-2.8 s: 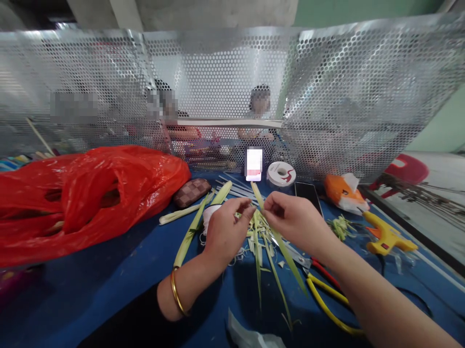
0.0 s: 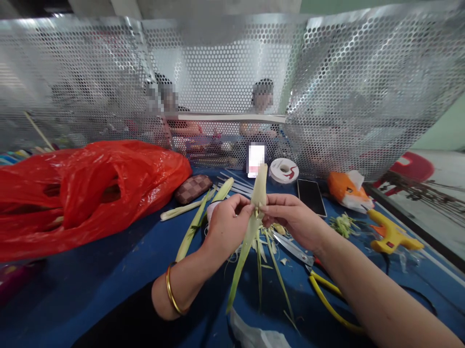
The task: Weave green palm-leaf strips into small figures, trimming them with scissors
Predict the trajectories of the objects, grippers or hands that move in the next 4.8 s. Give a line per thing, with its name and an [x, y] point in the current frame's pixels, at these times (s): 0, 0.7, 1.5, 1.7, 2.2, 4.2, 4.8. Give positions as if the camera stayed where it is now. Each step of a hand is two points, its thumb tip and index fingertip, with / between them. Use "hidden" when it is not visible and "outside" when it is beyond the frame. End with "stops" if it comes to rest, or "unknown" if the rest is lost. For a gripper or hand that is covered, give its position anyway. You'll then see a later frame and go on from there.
green palm-leaf strip: [249, 236] [255, 234] [255, 243] [257, 246] [255, 251] [247, 237] [256, 253]
green palm-leaf strip: [248, 241] [256, 238] [258, 245] [258, 250] [257, 256] [334, 251] [265, 254]
left hand: [253, 204]/[254, 212] [254, 208]/[257, 207] [251, 206]/[256, 209] [254, 209]/[257, 215] [248, 203]/[252, 206] [243, 193]/[242, 200] [258, 207]/[259, 210]
right hand: [259, 211]/[258, 213] [255, 203]/[263, 216] [251, 209]/[263, 226] [257, 202]/[271, 218] [261, 202]/[276, 225] [332, 199]/[329, 216] [257, 198]/[263, 215]

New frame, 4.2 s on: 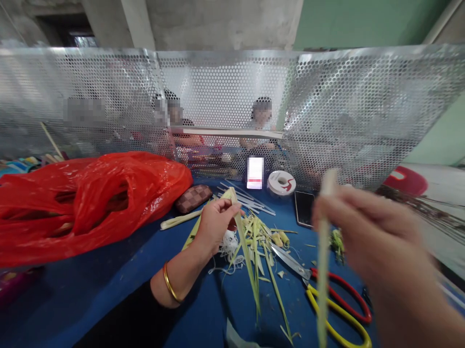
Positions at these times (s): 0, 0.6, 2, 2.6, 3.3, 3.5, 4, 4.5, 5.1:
green palm-leaf strip: [245, 247] [253, 264] [240, 205] [258, 242] [218, 239] [219, 237] [216, 246] [213, 255] [220, 261]
green palm-leaf strip: [323, 261] [262, 265] [245, 207] hidden hidden hidden hidden hidden hidden
narrow green palm-leaf strip: [256, 266] [256, 266] [256, 266] [256, 266] [256, 266] [256, 266] [256, 266] [256, 266] [269, 246]
left hand: [242, 205]/[241, 211] [256, 218]/[257, 221] [238, 201]/[235, 198] [262, 257]/[266, 264] [220, 228]/[226, 228] [223, 229]/[229, 228] [210, 221]/[224, 222] [216, 225]/[221, 231] [226, 230]/[230, 238]
right hand: [320, 213]/[319, 228] [255, 210]/[261, 226] [262, 214]/[270, 232] [276, 237]/[274, 248] [234, 292]/[234, 293] [231, 293]/[232, 300] [227, 297]/[235, 318] [274, 252]/[265, 255] [270, 240]/[268, 246]

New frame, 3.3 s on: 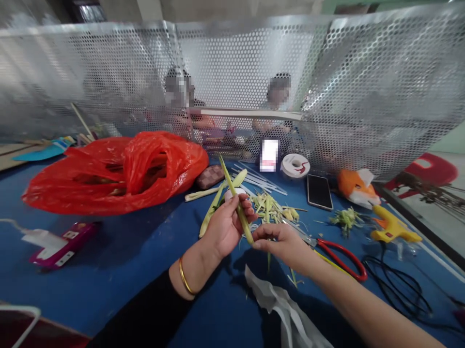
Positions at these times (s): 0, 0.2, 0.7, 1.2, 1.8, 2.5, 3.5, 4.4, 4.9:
green palm-leaf strip: [238, 205] [239, 204] [236, 211] [233, 217] [240, 222] [253, 238] [257, 240] [243, 233] [231, 226]
narrow green palm-leaf strip: [269, 253] [269, 253] [269, 253] [269, 253] [284, 211] [266, 233] [264, 228] hidden hidden
left hand: [240, 197]/[246, 197] [242, 198]/[248, 197] [232, 190]/[243, 192] [235, 195]/[240, 200] [244, 200]/[248, 205] [263, 217]/[272, 223] [268, 218]/[271, 234] [257, 209]/[260, 217] [237, 200]/[243, 202]
right hand: [252, 243]/[252, 245] [250, 244]/[250, 249] [246, 247]/[252, 261] [284, 220]/[276, 223] [284, 208]/[282, 212] [271, 217]/[274, 221] [269, 215]/[271, 213] [277, 205]/[272, 202] [260, 224]/[258, 225]

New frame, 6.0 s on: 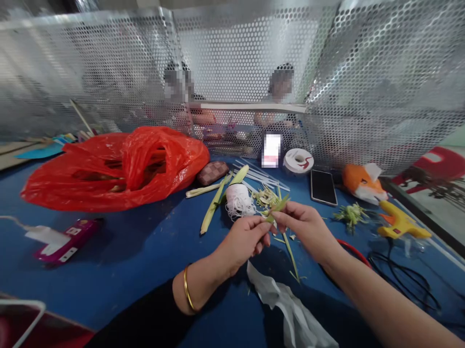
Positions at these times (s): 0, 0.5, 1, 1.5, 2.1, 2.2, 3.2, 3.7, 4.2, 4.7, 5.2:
green palm-leaf strip: [271, 217] [263, 244] [258, 244] [257, 252] stops
folded pointed palm leaf: [213, 206] [215, 204] [219, 176] [260, 192] [252, 191] [251, 191] [237, 194] [243, 194] [256, 198] [260, 195] [260, 195]
left hand: [271, 225]/[277, 236] [216, 207]/[211, 208] [224, 184]/[223, 181] [270, 215]/[265, 212] [262, 216]/[263, 213] [262, 216]/[263, 213] [256, 225]/[258, 225] [257, 220]/[258, 221] [262, 225]/[262, 229] stops
right hand: [271, 214]/[273, 221] [270, 213]/[280, 221] [276, 209]/[288, 220] [263, 225]/[264, 234] [265, 218]/[269, 227] [264, 219]/[268, 227] [265, 228]/[266, 232] [261, 224]/[264, 231] [265, 222]/[266, 227] [263, 219]/[267, 227] [264, 218]/[270, 227]

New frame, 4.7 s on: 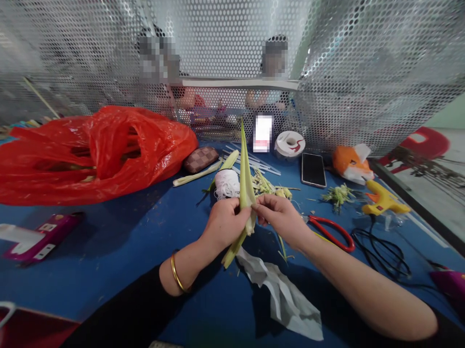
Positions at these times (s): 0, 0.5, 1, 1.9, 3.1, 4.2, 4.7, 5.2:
folded pointed palm leaf: [246, 180] [246, 179] [248, 179] [246, 180] [237, 175] [244, 169] [257, 178] [267, 183]
pale palm-leaf strip: hidden hidden hidden hidden hidden [256, 208] [260, 220] [260, 225]
left hand: [249, 208]/[249, 216] [249, 207]/[249, 214] [249, 208]/[251, 213] [249, 207]/[250, 215] [243, 205]/[245, 207] [242, 201]/[240, 209] [253, 213]/[250, 221] [246, 208]/[244, 219]
right hand: [250, 204]/[255, 212] [251, 203]/[257, 212] [252, 203]/[258, 214] [250, 204]/[256, 213] [247, 210]/[250, 213] [251, 208]/[257, 218] [257, 197]/[262, 207] [260, 204]/[269, 215]

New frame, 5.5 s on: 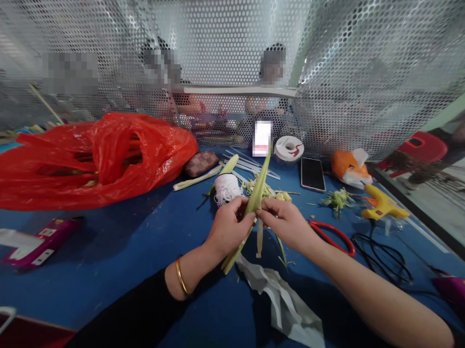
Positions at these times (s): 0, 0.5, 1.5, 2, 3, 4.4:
folded pointed palm leaf: [259, 188] [259, 186] [262, 189] [251, 192] [199, 173] [198, 196]
pale palm-leaf strip: [260, 232] [261, 237] [260, 250] [258, 272] [275, 205] [289, 181]
left hand: [255, 214]/[258, 206] [248, 206]/[250, 208] [251, 206]/[252, 209] [241, 199]/[243, 201] [204, 176]/[203, 179] [253, 223]/[263, 219]
right hand: [259, 210]/[267, 221] [256, 218]/[264, 228] [255, 233]/[267, 242] [252, 279]/[268, 297] [267, 203]/[279, 224] [270, 196]/[271, 208]

